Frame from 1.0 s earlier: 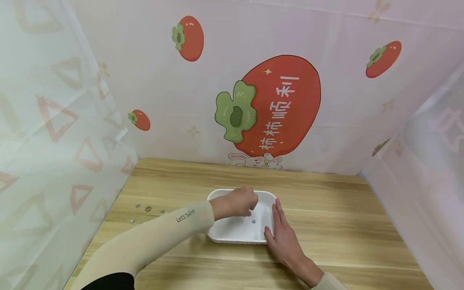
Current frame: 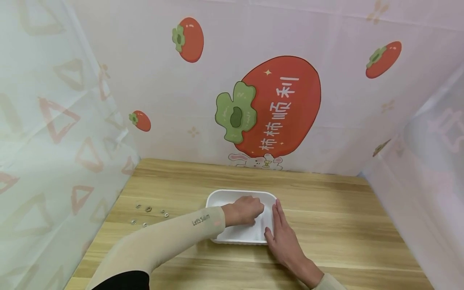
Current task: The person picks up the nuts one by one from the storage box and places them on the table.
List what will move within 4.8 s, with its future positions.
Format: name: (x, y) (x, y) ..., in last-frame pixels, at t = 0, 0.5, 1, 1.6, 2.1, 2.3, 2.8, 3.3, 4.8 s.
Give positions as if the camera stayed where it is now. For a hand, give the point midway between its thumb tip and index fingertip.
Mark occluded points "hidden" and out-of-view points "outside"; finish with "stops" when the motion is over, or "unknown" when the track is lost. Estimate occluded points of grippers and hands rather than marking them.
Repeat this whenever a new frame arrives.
small silver metal nut: hidden hidden hidden hidden hidden hidden (252, 213) (248, 209) (217, 201)
left hand: (250, 221) (250, 220) (251, 220) (251, 221) (249, 220) (248, 219) (249, 215) (244, 212) (213, 204)

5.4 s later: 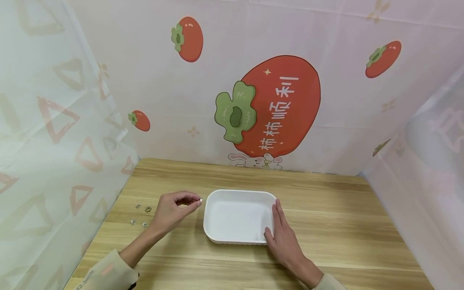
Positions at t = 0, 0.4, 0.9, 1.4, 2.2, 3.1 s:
small silver metal nut: (201, 200) (192, 199) (181, 200) (174, 203) (174, 211) (175, 219)
left hand: (197, 203) (188, 201) (176, 203) (169, 206) (168, 214) (167, 222)

